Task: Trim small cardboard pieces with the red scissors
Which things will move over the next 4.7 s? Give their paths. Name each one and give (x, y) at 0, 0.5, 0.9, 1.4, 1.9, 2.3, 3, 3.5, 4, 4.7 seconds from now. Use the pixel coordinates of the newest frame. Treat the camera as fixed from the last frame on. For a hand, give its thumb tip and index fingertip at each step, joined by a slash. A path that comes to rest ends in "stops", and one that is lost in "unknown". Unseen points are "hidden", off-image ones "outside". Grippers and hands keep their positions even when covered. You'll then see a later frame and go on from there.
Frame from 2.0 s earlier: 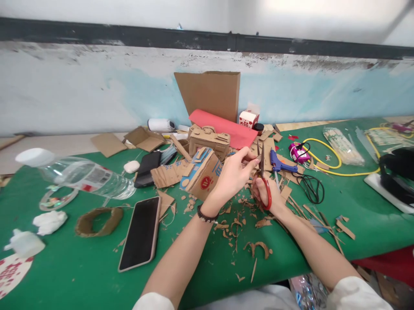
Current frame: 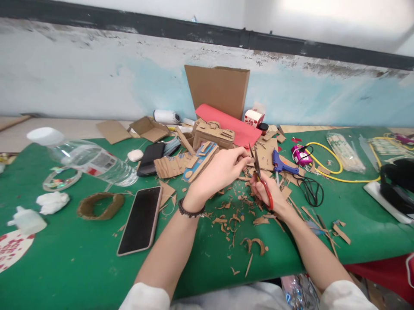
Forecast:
small cardboard piece: (252, 159) (252, 159) (257, 154) (254, 152) (257, 153) (262, 154) (262, 157) (261, 158) (261, 156) (260, 154)
left hand: (251, 157)/(249, 165) (251, 156)/(250, 164) (256, 152)/(254, 154) (254, 153)/(254, 151) (257, 153)/(257, 152) (261, 155)/(259, 153) (264, 157)/(261, 160) (264, 156)/(260, 162) (262, 152)/(259, 161) (260, 153)/(258, 160)

